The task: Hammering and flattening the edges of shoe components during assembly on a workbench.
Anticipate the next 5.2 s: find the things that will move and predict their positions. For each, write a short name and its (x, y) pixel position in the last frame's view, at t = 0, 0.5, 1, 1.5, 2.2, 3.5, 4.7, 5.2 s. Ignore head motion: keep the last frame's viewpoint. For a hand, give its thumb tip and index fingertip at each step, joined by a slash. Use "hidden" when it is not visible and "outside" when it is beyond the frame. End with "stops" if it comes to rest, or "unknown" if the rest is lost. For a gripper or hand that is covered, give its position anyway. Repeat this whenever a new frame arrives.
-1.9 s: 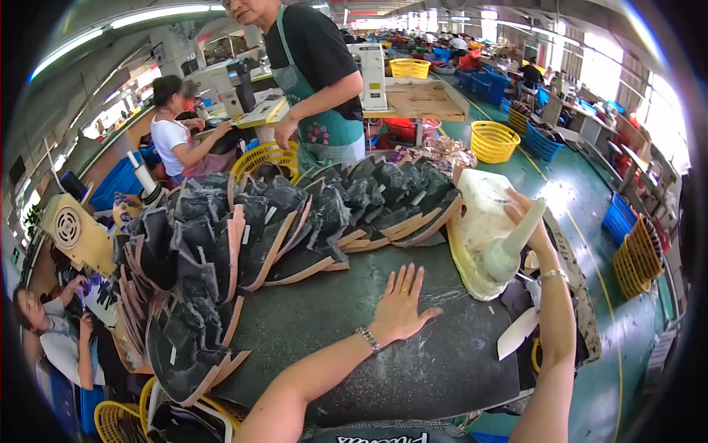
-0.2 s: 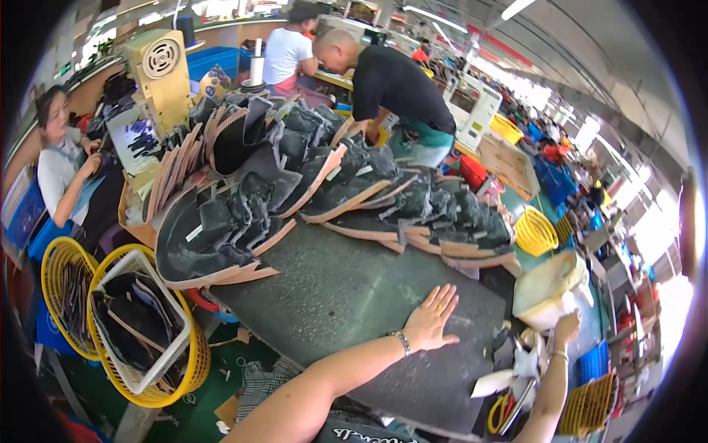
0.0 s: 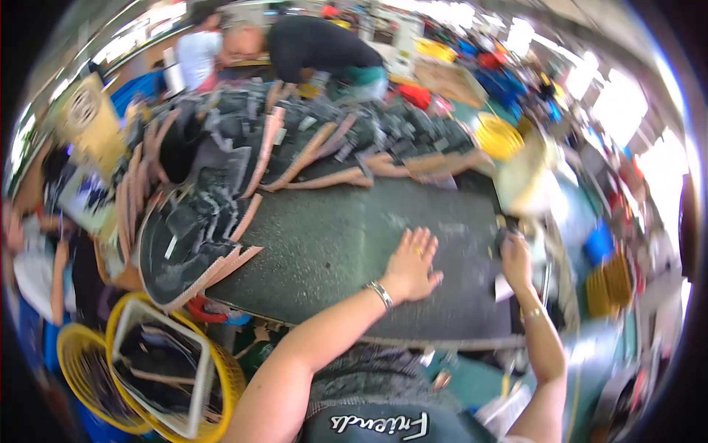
left hand: (438, 274)/(432, 238) (386, 315)/(393, 266) (408, 232)/(396, 201) (368, 303)/(380, 263) (376, 283)/(371, 234) (371, 380)/(382, 321) (330, 295)/(322, 262) (316, 289)/(316, 256)
right hand: (507, 246)/(509, 237) (413, 289)/(449, 263) (435, 202)/(465, 201) (393, 329)/(408, 281) (371, 294)/(391, 247) (395, 365)/(409, 307) (347, 271)/(372, 227) (342, 297)/(359, 246)

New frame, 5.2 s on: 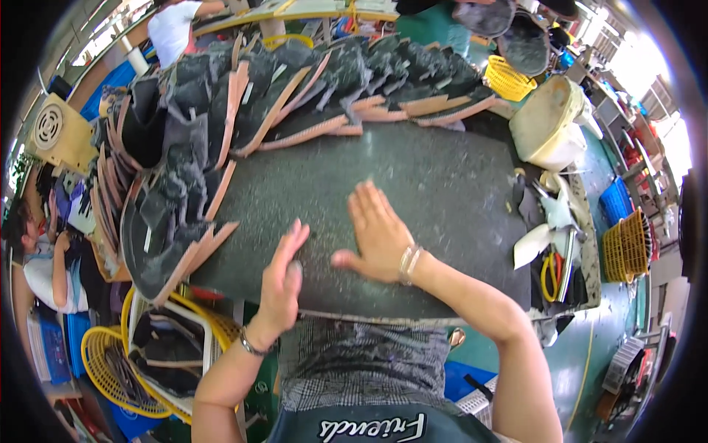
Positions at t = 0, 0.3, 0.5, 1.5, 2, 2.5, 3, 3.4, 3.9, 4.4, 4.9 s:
left hand: (296, 269)/(297, 226) (368, 350)/(377, 316) (337, 365)/(348, 348) (327, 333)/(336, 338) (356, 339)/(371, 326) (341, 352)/(358, 346) (332, 333)/(345, 340) (333, 332)/(351, 330) (292, 367)/(327, 368) (370, 411)/(348, 313) (371, 398)/(348, 312)
right hand: (334, 269)/(349, 207) (410, 321)/(367, 301) (423, 286)/(378, 289) (362, 363)/(361, 330) (353, 329)/(341, 333) (344, 356)/(337, 345) (353, 340)/(344, 328) (352, 342)/(350, 333) (363, 323)/(354, 318) (342, 327)/(339, 300) (342, 324)/(347, 321)

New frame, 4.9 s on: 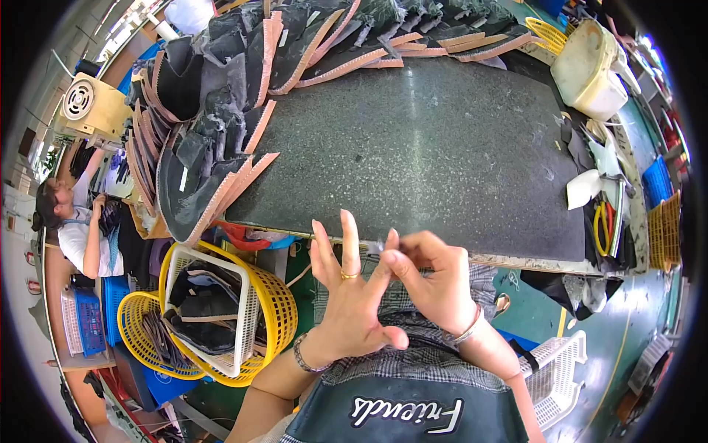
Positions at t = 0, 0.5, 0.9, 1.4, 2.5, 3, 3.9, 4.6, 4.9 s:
stack of black shoe uppers with tan trim: (481, 28) (481, 28) (481, 28) (481, 28) (481, 28) (481, 28) (488, 28) (515, 79) (515, 79)
grey toe lining piece: hidden hidden hidden hidden hidden hidden hidden (431, 39) (448, 31)
black shoe upper with tan trim: hidden hidden hidden hidden hidden hidden hidden (475, 49) (496, 62)
left hand: (417, 342)/(397, 238) (393, 341)/(403, 292) (329, 299)/(333, 275) (353, 328)/(354, 294) (376, 337)/(396, 319) (285, 304)/(290, 305) (394, 76)/(413, 38) (409, 34)/(439, 11) (423, 11)/(431, 11)
right hand: (390, 252)/(395, 250) (434, 299)/(424, 283) (517, 336)/(528, 310) (459, 347)/(458, 332) (398, 351)/(390, 327) (482, 255)/(481, 266) (488, 33)/(499, 30) (502, 65)/(518, 46) (537, 71)/(540, 61)

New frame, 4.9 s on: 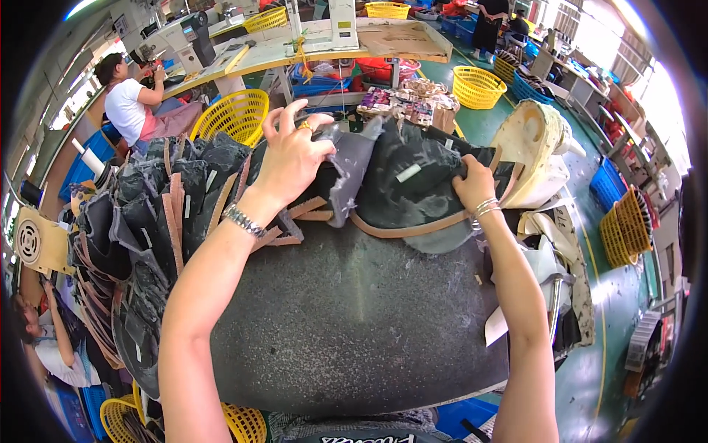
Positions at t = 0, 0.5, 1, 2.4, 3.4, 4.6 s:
grey toe lining piece: (352, 166) (325, 258) (294, 229) (370, 189) (350, 241) (350, 241)
black shoe upper with tan trim: (409, 183) (404, 230) (409, 216) (418, 378) (373, 404) (373, 407)
left hand: (320, 154)/(329, 153) (338, 208)/(346, 197) (287, 183)/(266, 173) (396, 167)/(350, 106) (354, 363)/(343, 363) (351, 366)/(355, 360)
right hand: (459, 177)/(462, 161) (369, 226)/(365, 199) (363, 285)/(359, 284) (455, 363)/(441, 337) (397, 370)/(394, 354) (397, 377)/(393, 360)

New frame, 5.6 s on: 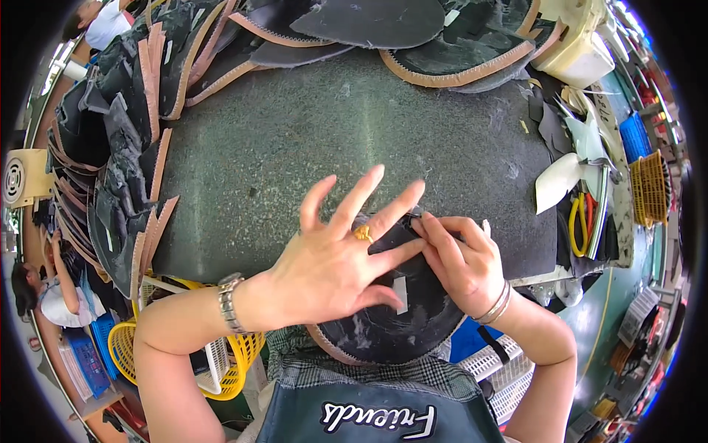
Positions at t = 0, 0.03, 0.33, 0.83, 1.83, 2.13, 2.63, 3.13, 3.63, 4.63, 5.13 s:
metal cobbler's hammer: (600, 207) (600, 207) (600, 207) (600, 207) (600, 207) (598, 181) (459, 315) (428, 335) (426, 338) (423, 332) (427, 319)
black shoe upper with tan trim: (389, 297) (389, 296) (389, 293) (347, 210) (207, 134) stops
black shoe upper with tan trim: (277, 20) (277, 20) (277, 20) (277, 20) hidden (434, 359) (362, 325) stops
left hand: (380, 275)/(407, 233) (385, 295)/(413, 251) (315, 319)/(312, 262) (273, 162)/(273, 141) unknown
right hand: (425, 246)/(427, 215) (425, 247)/(426, 214) (424, 244)/(429, 218) (538, 199)/(536, 194) (566, 104)/(582, 89) (587, 184)/(597, 187) (451, 318)/(453, 304) (436, 339)/(438, 321) (425, 335)/(435, 326) (428, 332)/(432, 316) (424, 326)/(436, 309)

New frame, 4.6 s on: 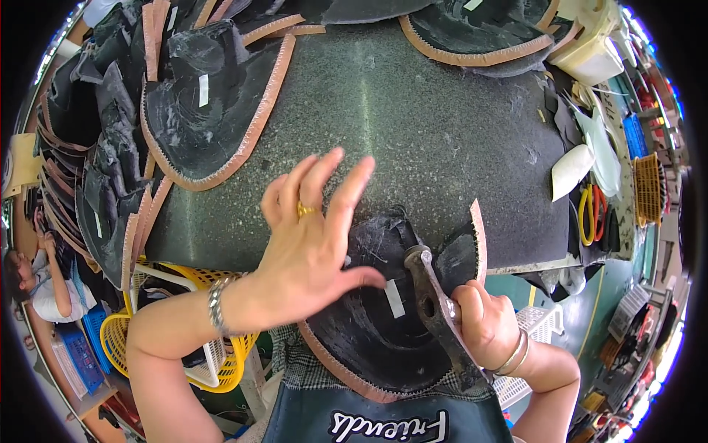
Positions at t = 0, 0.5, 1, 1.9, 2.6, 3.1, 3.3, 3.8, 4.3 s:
metal cobbler's hammer: (442, 316) (447, 302) (458, 297) (448, 291) (529, 238) (519, 230) (539, 226) (556, 214) (536, 229)
left hand: (375, 277)/(370, 162) (267, 210)/(260, 196) (351, 249)/(358, 139) (366, 189)/(373, 196) (432, 233)/(447, 226) (475, 265)/(458, 275) (468, 258)/(454, 264) (432, 238)/(452, 231) (455, 288)/(389, 277)
right hand: (446, 317)/(453, 299) (442, 310)/(456, 292) (447, 289)/(460, 285) (448, 294)/(454, 282) (487, 269)/(498, 251) (471, 278)/(488, 260) (482, 280)/(502, 255) (505, 254)/(520, 245) (483, 279)/(502, 252)

